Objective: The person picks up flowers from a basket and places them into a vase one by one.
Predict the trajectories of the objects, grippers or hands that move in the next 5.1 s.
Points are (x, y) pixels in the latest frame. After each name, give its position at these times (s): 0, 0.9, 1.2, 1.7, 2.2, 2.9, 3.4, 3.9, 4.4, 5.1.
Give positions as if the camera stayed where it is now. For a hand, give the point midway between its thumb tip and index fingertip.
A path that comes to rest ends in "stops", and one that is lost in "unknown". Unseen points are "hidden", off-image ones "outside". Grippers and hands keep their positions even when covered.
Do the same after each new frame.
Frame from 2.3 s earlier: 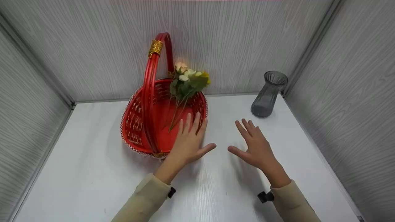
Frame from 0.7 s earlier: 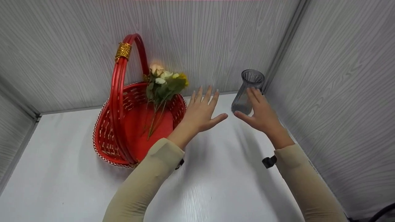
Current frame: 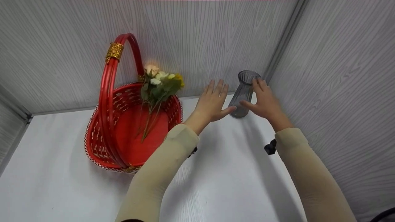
gray glass vase: (243, 94) (243, 94) (243, 94) (245, 94) (242, 95) (237, 98) (231, 101) (226, 103) (221, 105) (214, 109)
right hand: (244, 88) (250, 81) (251, 80) (253, 80) (250, 78) (245, 81) (239, 84) (234, 86) (230, 87) (222, 91)

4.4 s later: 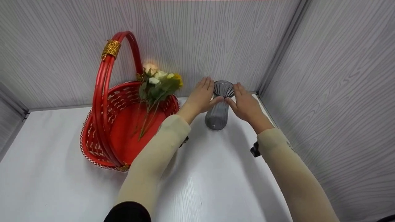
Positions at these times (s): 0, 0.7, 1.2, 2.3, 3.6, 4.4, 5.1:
gray glass vase: (219, 106) (212, 109) (207, 112) (203, 114) stops
right hand: (228, 89) (220, 92) (215, 94) unknown

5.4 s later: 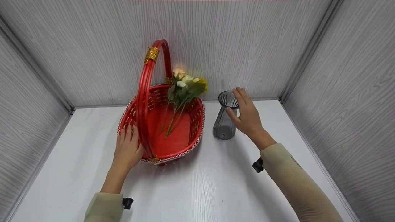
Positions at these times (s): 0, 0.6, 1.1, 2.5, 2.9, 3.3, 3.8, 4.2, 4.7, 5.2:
right hand: (228, 96) (195, 102) (182, 108) (176, 106) (177, 106) (178, 105) (181, 104) (180, 104) (177, 104) (181, 102)

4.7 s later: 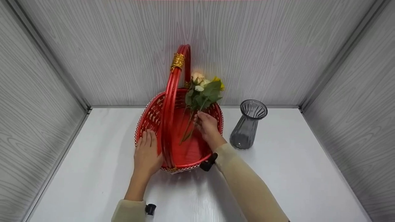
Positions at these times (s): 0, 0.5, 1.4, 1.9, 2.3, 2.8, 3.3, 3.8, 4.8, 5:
yellow sunflower: (208, 98) (212, 96) (223, 93) (235, 93) (243, 93) (249, 94) (260, 91) (276, 85) (301, 83) (304, 84)
right hand: (196, 110) (200, 109) (211, 107) (222, 108) (229, 108) (237, 108) (245, 105) (258, 97) (278, 90) (282, 89)

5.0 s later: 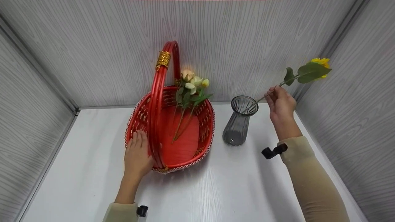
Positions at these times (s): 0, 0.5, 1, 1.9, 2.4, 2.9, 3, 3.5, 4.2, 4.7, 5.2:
yellow sunflower: (293, 78) (304, 81) (290, 73) (259, 69) (247, 76) (242, 82) (242, 82) (238, 93) stops
right hand: (272, 84) (279, 85) (268, 85) (248, 85) (241, 91) (238, 96) (239, 96) (238, 98) (232, 96) (211, 102) (197, 108)

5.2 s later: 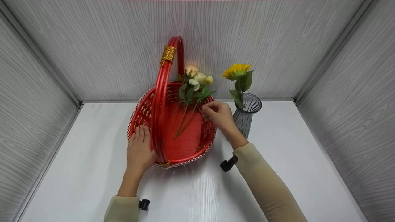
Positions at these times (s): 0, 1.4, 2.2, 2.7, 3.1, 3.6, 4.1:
right hand: (200, 105) (196, 104) (192, 107) (193, 106) (193, 104) (191, 105) (190, 106)

